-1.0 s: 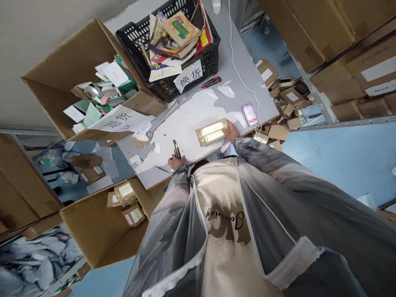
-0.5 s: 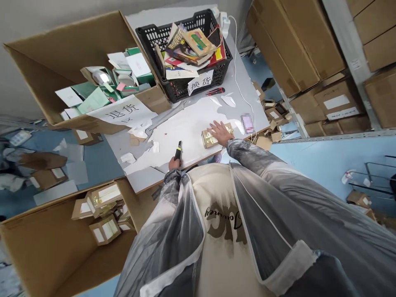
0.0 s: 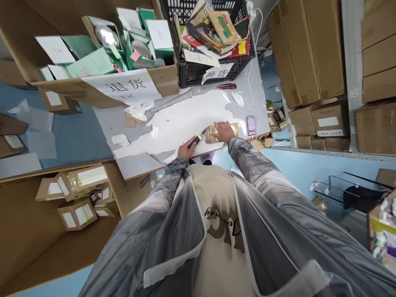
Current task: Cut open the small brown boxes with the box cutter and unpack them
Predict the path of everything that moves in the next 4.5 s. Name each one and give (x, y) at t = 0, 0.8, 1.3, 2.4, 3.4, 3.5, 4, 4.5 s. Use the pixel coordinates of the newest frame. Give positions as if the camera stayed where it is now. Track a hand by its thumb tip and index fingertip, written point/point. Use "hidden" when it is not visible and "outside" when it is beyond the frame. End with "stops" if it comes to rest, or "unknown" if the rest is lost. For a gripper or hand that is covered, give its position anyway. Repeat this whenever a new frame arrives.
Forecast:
small brown cardboard box: (221, 133) (222, 133) (221, 133) (220, 141) (220, 143) (219, 143) (218, 142) (217, 139)
black and yellow box cutter: (196, 141) (200, 143) (200, 150) hidden (203, 147) (202, 147) (199, 146) (198, 149)
left hand: (195, 142)/(194, 137) (200, 145)/(197, 139) (201, 152)/(201, 144) (207, 147)/(203, 136) (203, 149)/(202, 143) (203, 149)/(202, 143) (198, 148)/(198, 142) (197, 151)/(197, 145)
right hand: (213, 134)/(214, 123) (214, 133)/(212, 124) (216, 131)/(216, 124) (213, 138)/(214, 130) (214, 140)/(217, 143) (211, 146)/(214, 144) (210, 148)/(214, 143) (214, 149)/(216, 149)

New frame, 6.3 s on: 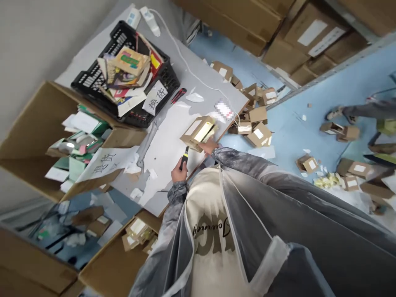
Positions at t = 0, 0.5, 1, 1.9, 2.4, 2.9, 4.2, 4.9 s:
small brown cardboard box: (193, 137) (190, 131) (191, 128) (196, 128) (192, 127) hidden (191, 147) (193, 150)
black and yellow box cutter: (184, 158) (184, 157) (183, 151) (189, 151) (191, 153) (191, 152) (177, 169) (176, 175)
left hand: (183, 163)/(180, 158) (184, 160)/(181, 157) (183, 154)/(179, 151) (189, 153)/(185, 150) (192, 154)/(188, 151) (192, 156)/(188, 151) (182, 176)/(174, 168) (179, 161)/(171, 158)

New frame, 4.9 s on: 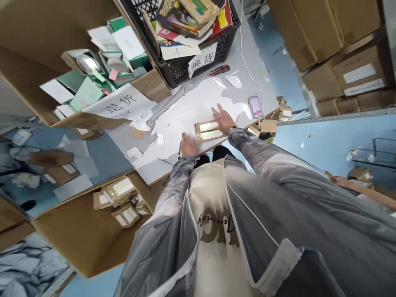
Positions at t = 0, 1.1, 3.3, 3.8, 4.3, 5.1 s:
black and yellow box cutter: (181, 151) (181, 151) (210, 125) (204, 133) (197, 142) (192, 145)
left hand: (194, 136)/(184, 130) (212, 143)/(194, 128) (213, 126)/(210, 120) (204, 139)/(204, 133) (198, 147)/(196, 144) (190, 151)/(189, 148)
right hand: (215, 129)/(212, 116) (216, 115)/(218, 125) unknown

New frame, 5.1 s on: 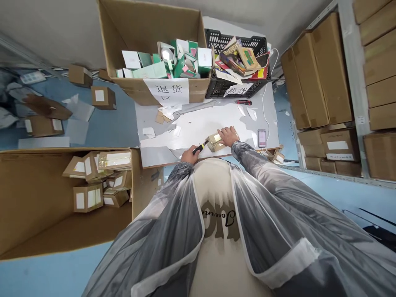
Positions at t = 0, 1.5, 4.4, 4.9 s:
small brown cardboard box: (222, 139) (222, 146) (218, 126) (220, 128)
right hand: (218, 142)/(218, 130) (222, 136)/(223, 139) (222, 135)/(221, 124) (221, 132)/(218, 129)

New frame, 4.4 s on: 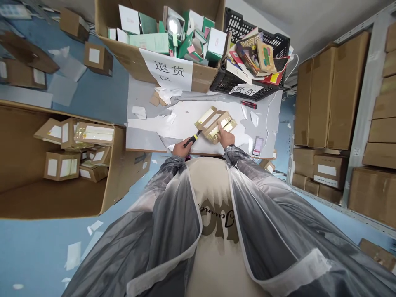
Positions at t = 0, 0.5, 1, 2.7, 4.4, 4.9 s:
small brown cardboard box: (215, 124) (219, 126) (218, 126) (217, 128) (241, 123) (241, 123)
black and yellow box cutter: hidden hidden (196, 137) hidden (180, 131) (180, 131)
small yellow and blue book: hidden hidden hidden (212, 129) (203, 134) (201, 129)
right hand: (218, 134)/(219, 122) (217, 131)/(214, 127) (212, 126)/(209, 119) (224, 130)/(218, 123) (242, 134)/(241, 128) (247, 134)/(243, 132)

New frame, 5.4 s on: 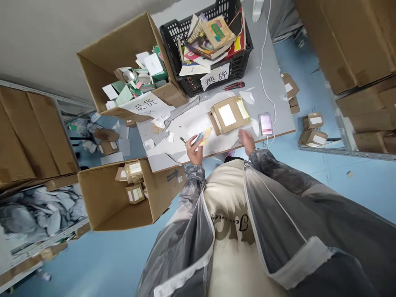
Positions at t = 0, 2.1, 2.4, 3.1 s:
small yellow and blue book: (201, 139) (224, 154) (227, 128) outside
left hand: (202, 141)/(203, 138) (225, 157)/(223, 145) (223, 128)/(234, 123) (171, 100)/(188, 100)

